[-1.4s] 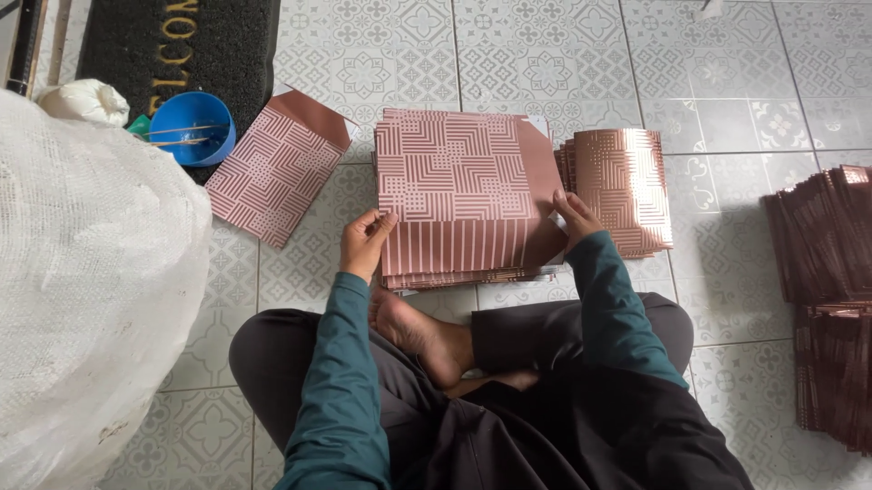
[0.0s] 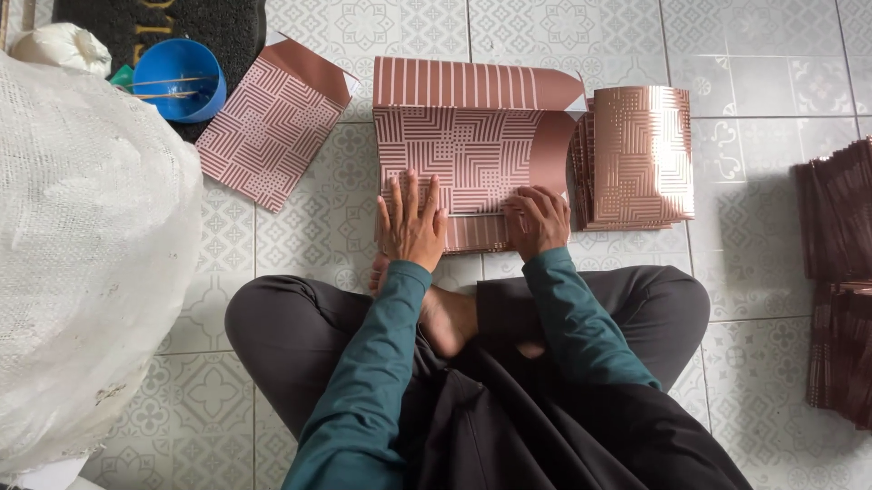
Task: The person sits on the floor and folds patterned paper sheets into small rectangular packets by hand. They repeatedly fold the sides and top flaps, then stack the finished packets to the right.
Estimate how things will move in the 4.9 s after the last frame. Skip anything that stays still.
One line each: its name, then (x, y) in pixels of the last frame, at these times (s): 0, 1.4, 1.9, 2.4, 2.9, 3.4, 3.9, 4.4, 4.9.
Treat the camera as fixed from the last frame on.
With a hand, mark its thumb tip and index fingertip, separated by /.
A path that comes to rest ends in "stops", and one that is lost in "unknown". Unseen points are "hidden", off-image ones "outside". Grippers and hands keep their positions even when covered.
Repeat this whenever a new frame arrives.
pink patterned paper bag: (474, 147) (472, 156) (470, 163) (474, 163) (470, 161) (479, 162) (474, 156) (470, 204) (464, 196)
left hand: (444, 210)/(436, 177) (444, 216)/(433, 181) (429, 215)/(414, 182) (401, 216)/(385, 192) (396, 217)/(384, 194) (391, 214)/(385, 194) (432, 203)/(433, 155) (489, 215)/(479, 178) (485, 221)/(474, 185)
right hand: (507, 208)/(508, 200) (496, 235)/(487, 215) (559, 234)/(558, 216) (513, 237)/(512, 216) (395, 246)/(391, 222) (542, 234)/(536, 214) (491, 219)/(487, 208) (488, 272)/(488, 265) (461, 155)/(463, 125)

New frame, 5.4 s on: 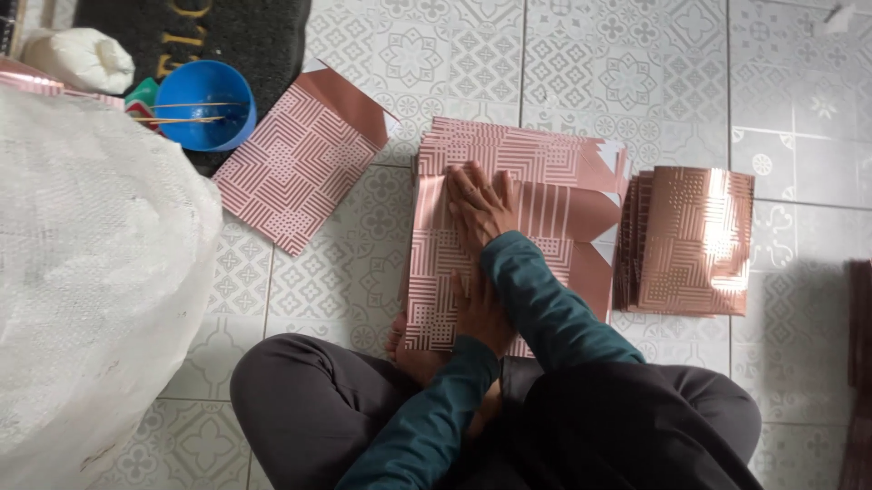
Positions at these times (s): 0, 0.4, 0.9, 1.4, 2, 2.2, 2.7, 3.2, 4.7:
pink patterned paper bag: (507, 267) (510, 268) (502, 265) (506, 268) (532, 246) (559, 269) (506, 257) (508, 234) (506, 241)
left hand: (518, 298)/(512, 272) (522, 302)/(512, 269) (526, 291)/(517, 255) (529, 293)/(522, 257) (457, 309)/(386, 282) (471, 307)/(388, 275) (462, 280)/(454, 260) (453, 244)/(450, 236) (458, 255)/(445, 221)
right hand: (454, 205)/(446, 176) (432, 201)/(419, 170) (541, 205)/(536, 175) (591, 192)/(605, 166) (595, 195)/(595, 198) (671, 252)/(657, 237) (576, 260)/(587, 260) (553, 238)/(561, 249) (469, 206)/(464, 173)

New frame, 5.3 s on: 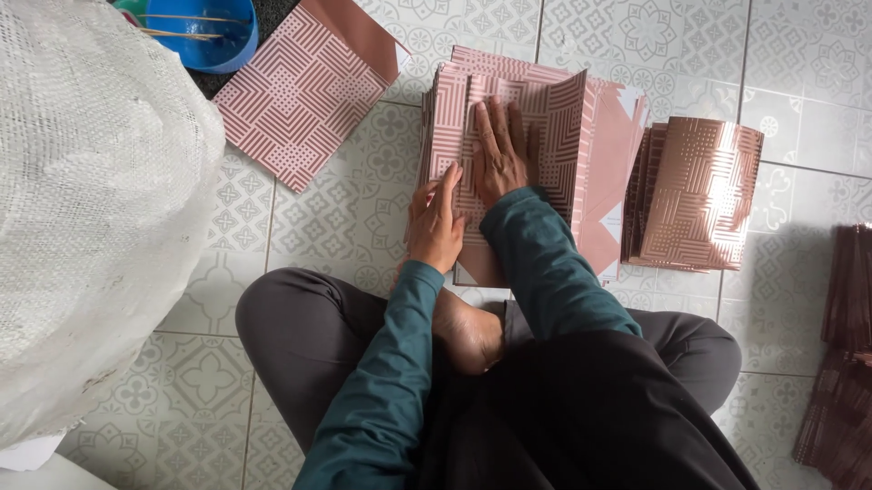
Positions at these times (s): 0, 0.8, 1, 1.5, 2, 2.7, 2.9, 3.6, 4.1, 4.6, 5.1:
left hand: (460, 219)/(455, 168) (446, 232)/(467, 189) (437, 234)/(463, 202) (455, 228)/(462, 211) (466, 238)/(461, 213) (448, 206)/(461, 195) (458, 242)/(467, 187) (457, 239)/(459, 190) (457, 228)/(463, 189) (467, 226)/(467, 179) (505, 166)/(506, 129)
right hand: (474, 143)/(475, 106) (480, 148)/(481, 104) (474, 146)/(484, 106) (473, 144)/(484, 109) (473, 135)/(482, 94) (470, 126)/(480, 89) (470, 132)/(469, 91) (491, 193)/(482, 154) (482, 198)/(477, 166) (475, 246)/(477, 214) (473, 248)/(472, 217)

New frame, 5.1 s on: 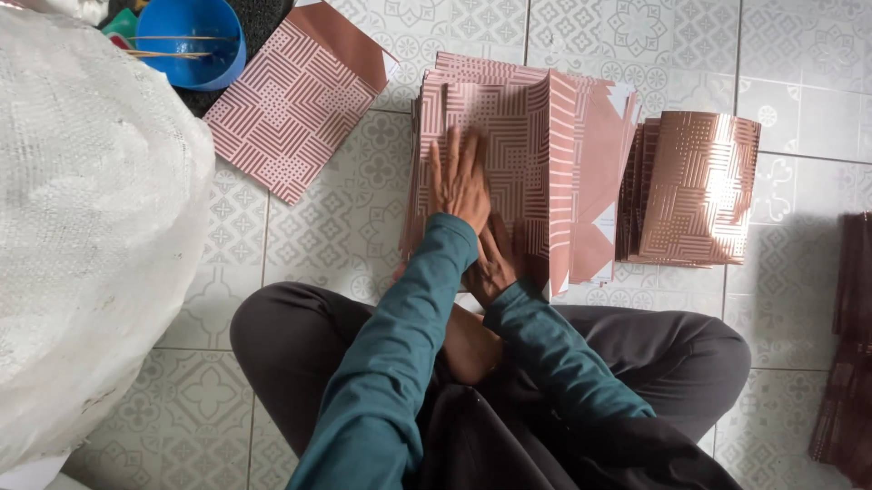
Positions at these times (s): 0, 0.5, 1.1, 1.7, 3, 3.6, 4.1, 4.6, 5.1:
left hand: (485, 172)/(484, 135) (457, 126)/(428, 100) (439, 129)/(427, 109) (438, 104)/(426, 105) (446, 154)/(426, 92) (438, 113)/(406, 68) (469, 146)/(461, 112) (485, 145)/(467, 108) (520, 165)/(521, 128)
right hand: (455, 256)/(452, 225) (459, 256)/(452, 225) (464, 178)/(455, 140) (456, 179)/(459, 140) (457, 180)/(460, 138) (460, 184)/(463, 146) (459, 190)/(459, 155) (470, 307)/(469, 290) (545, 190)/(551, 141)

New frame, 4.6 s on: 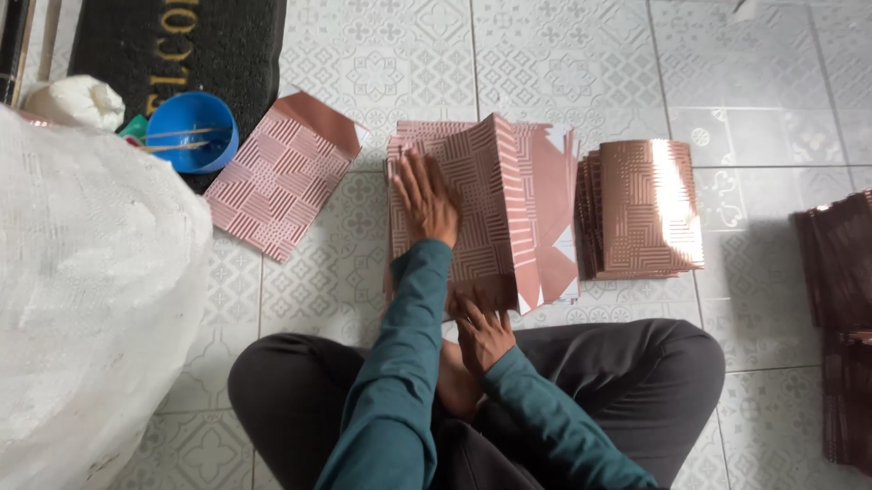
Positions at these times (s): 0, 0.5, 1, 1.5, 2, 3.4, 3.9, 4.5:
left hand: (452, 184)/(432, 155) (485, 198)/(480, 166) (492, 204)/(497, 169) (490, 205)/(499, 173) (489, 180)/(495, 166) (495, 182)/(495, 151) (445, 180)/(451, 151) (400, 157)/(397, 154)
right hand: (458, 333)/(455, 317) (515, 218)/(511, 175) (513, 215)/(510, 180) (511, 207)/(514, 188) (489, 219)/(491, 195) (521, 332)/(517, 308) (468, 205)/(470, 174) (464, 204)/(466, 173)

